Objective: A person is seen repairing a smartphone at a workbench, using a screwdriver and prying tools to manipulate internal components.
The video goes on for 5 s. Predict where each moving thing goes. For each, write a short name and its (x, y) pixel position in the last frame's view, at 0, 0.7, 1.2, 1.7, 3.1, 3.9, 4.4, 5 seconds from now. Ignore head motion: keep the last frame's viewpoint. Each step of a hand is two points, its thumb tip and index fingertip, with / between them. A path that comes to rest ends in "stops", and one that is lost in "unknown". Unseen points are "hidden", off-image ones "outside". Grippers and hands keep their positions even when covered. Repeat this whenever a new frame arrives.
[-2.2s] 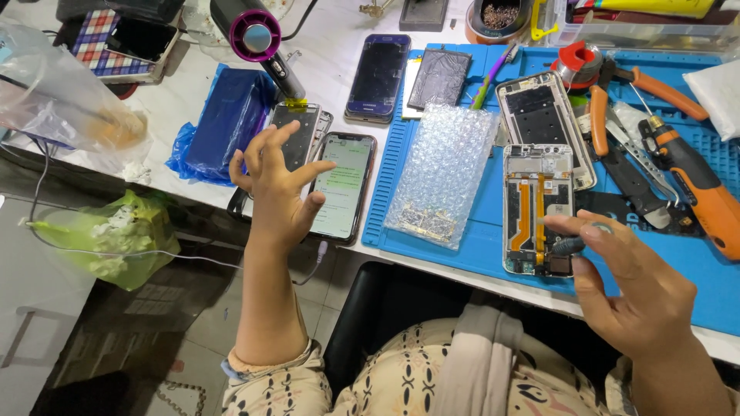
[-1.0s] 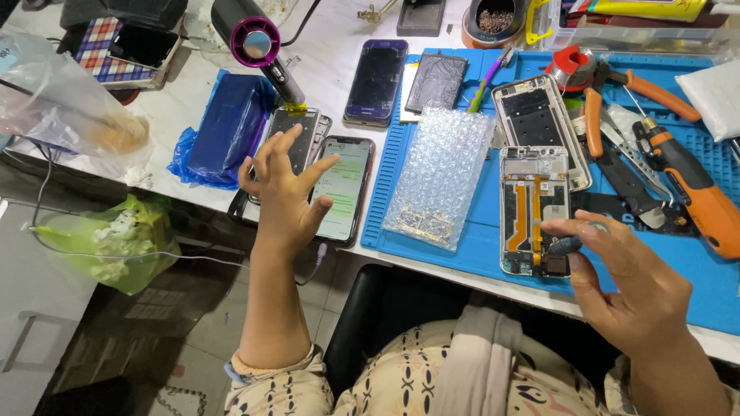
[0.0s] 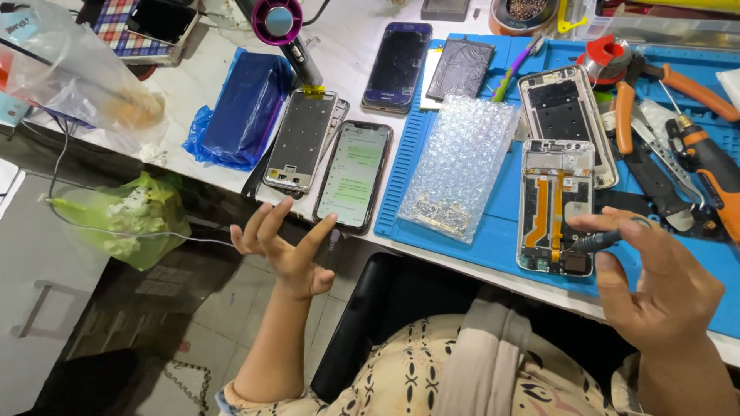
dark precision screwdriver: (599, 240) (594, 239) (592, 241) (589, 245) (602, 246) (600, 242) (724, 245) (689, 249)
left hand: (329, 276)/(336, 217) (316, 264)/(321, 213) (317, 272)/(319, 214) (319, 265)/(322, 212) (343, 287)/(322, 206) (545, 248)/(565, 251) (572, 245)/(591, 208) (555, 238)/(598, 189)
right hand: (606, 256)/(618, 224) (601, 258)/(609, 221) (597, 249)/(605, 222) (580, 255)/(595, 232) (610, 262)/(628, 236) (598, 256)/(605, 239) (702, 261)/outside (578, 286)/(586, 254)

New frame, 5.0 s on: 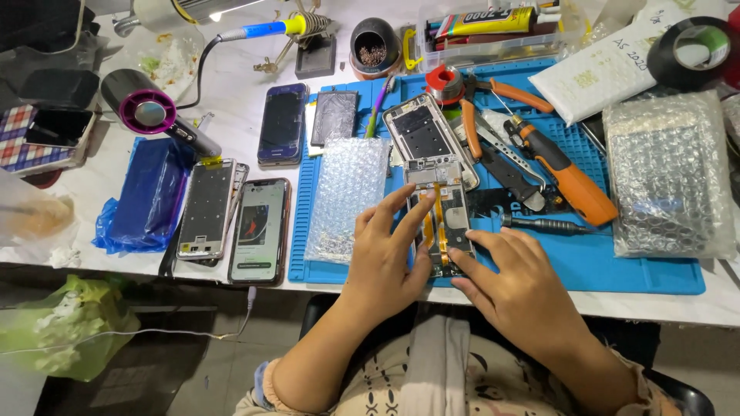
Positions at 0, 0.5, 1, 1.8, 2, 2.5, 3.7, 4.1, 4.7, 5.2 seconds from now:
opened white phone with orange flex cables: (441, 215) (446, 213) (488, 201) (402, 253) (358, 235) (337, 223) (355, 222) (353, 227) (351, 229) (397, 237)
white phone frame with black inner panel: (428, 139) (428, 139) (428, 139) (428, 139) (428, 139) (410, 156) (431, 152) (424, 108) (433, 239) (420, 252)
left hand: (421, 245)/(431, 197) (413, 270)/(416, 232) (418, 264)/(418, 241) (392, 292)/(369, 195) (318, 260)/(362, 191) (299, 238)/(312, 186) (327, 239)/(341, 188) (315, 244)/(338, 190) (321, 253)/(332, 199) (378, 286)/(372, 208)
right hand: (454, 282)/(453, 253) (456, 274)/(464, 255) (526, 244)/(526, 236) (462, 292)/(456, 252) (516, 245)/(529, 213) (442, 183)/(439, 158) (451, 173)/(439, 145) (460, 141)/(443, 144) (453, 241)/(449, 221) (431, 280)/(429, 225)

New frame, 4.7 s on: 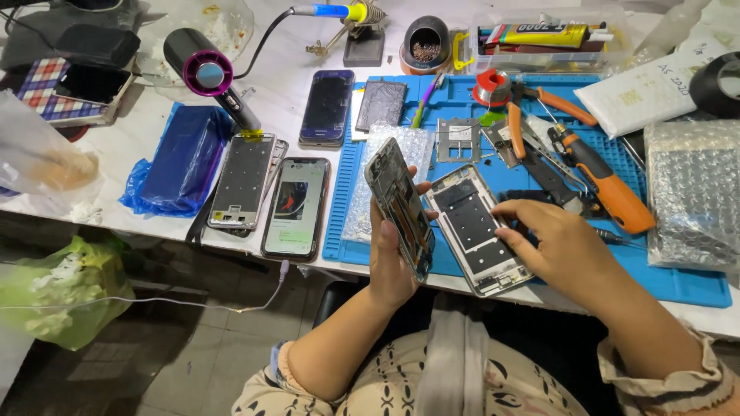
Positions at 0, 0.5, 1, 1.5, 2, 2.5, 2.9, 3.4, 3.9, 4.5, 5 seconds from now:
opened white phone with orange flex cables: (400, 210) (451, 219) (471, 231) (467, 229) (473, 229) (480, 218) (480, 221) (480, 222) (483, 225) (491, 225) (484, 224)
white phone frame with black inner panel: (479, 229) (503, 262) stops
black-handled pry knife: (547, 177) (547, 177) (547, 177) (547, 177) (554, 177) (658, 227) (636, 248) (620, 248) (623, 255) (615, 264) (601, 263)
left hand: (387, 222)/(396, 175) (448, 257)/(442, 185) (487, 287)/(451, 191) (489, 272)/(441, 187) (492, 276)/(447, 187) (503, 258)/(450, 184) (502, 259)/(447, 187) (501, 262)/(447, 190) (500, 263)/(450, 194) (507, 259)/(456, 196) (505, 256)/(449, 197)
right hand: (500, 232)/(496, 213) (501, 257)/(507, 202) (510, 260)/(508, 227) (615, 230)/(606, 217) (578, 196)/(584, 187) (627, 225)/(665, 213) (586, 233)/(597, 218) (580, 238)/(588, 223) (582, 244)/(590, 228) (569, 243)/(564, 223) (549, 240)/(544, 219)

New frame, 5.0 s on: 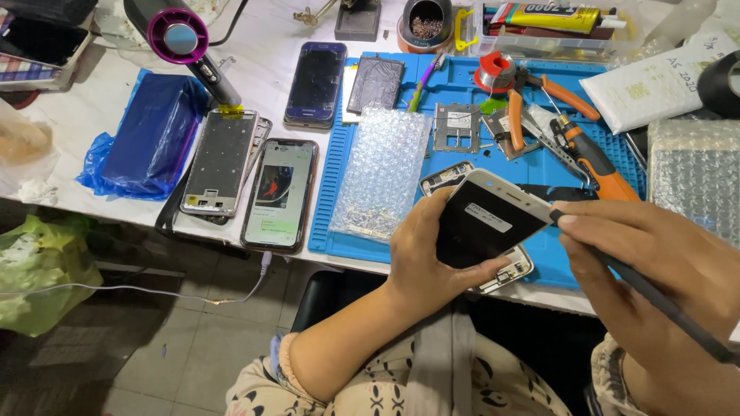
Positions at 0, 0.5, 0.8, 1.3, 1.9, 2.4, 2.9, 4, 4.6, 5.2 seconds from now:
opened white phone with orange flex cables: (489, 222) (444, 198) (437, 195) (432, 194) (428, 194) (428, 191) (426, 193) (453, 215) (458, 219) (457, 221)
black-handled pry knife: (639, 283) (622, 264) (557, 259) (544, 265) (544, 260) (530, 263) (517, 264) (583, 276) (596, 273) (550, 305)
left hand: (509, 257)/(453, 192) (467, 228)/(423, 167) (455, 211)/(412, 163) (456, 208)/(412, 171) (453, 205)/(419, 169) (454, 202)/(419, 166) (454, 204)/(420, 169) (496, 253)/(442, 195) (496, 252)/(440, 201) (495, 254)/(430, 190)
right hand: (565, 246)/(561, 222) (561, 240)/(594, 227) (510, 239)/(526, 225) (500, 243)/(516, 228) (505, 241)/(521, 227) (494, 238)/(509, 228) (481, 231)/(490, 230) (509, 241)/(515, 237) (518, 237)/(522, 234) (501, 250)/(504, 255)

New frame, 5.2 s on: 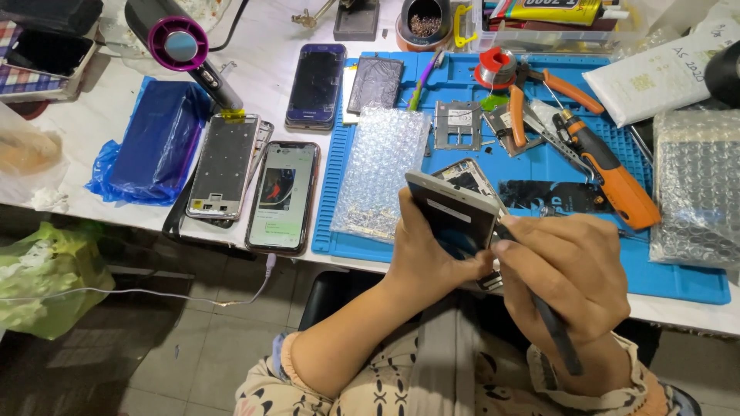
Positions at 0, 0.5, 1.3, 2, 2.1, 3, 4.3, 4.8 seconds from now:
opened white phone with orange flex cables: (454, 217) (461, 213) (443, 248) (454, 211) (455, 209) (450, 205) (427, 192) (434, 199)
black-handled pry knife: (540, 300) (597, 256) (442, 328) (554, 255) (564, 251) (523, 289) (473, 264) (542, 312)
left hand: (493, 250)/(427, 187) (494, 248)/(436, 196) (468, 259)/(455, 215) (454, 214)/(446, 178) (456, 214)/(448, 176) (490, 248)/(421, 153) (462, 222)/(382, 142) (466, 236)/(387, 144)
right hand: (496, 246)/(499, 250) (522, 224)/(529, 221) (420, 317)/(417, 330) (513, 228)/(509, 217) (518, 227)/(514, 215) (492, 243)/(489, 230) (474, 285)/(476, 281) (502, 296)/(503, 286)

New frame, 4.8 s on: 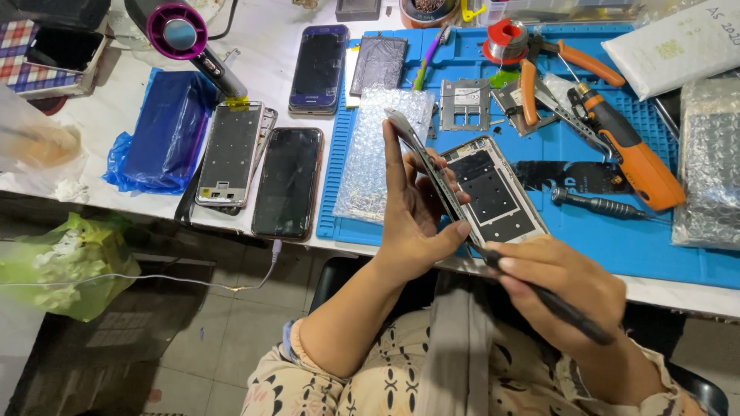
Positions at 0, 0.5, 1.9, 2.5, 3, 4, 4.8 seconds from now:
opened white phone with orange flex cables: (434, 181) (445, 184) (447, 181) (450, 183) (458, 186) (480, 208) (522, 228)
black-handled pry knife: (546, 297) (547, 258) (535, 232) (517, 259) (550, 239) (572, 302) (695, 340)
left hand: (466, 219)/(385, 125) (490, 227)/(394, 137) (493, 229)/(395, 140) (492, 233)/(401, 138) (497, 237)/(407, 145) (511, 253)/(440, 148) (517, 259)/(513, 185)
right hand: (504, 281)/(505, 270) (521, 242)/(528, 222) (511, 213)/(522, 203) (490, 229)/(495, 218) (521, 214)/(535, 200) (539, 282)/(556, 264) (629, 274)/(612, 266)

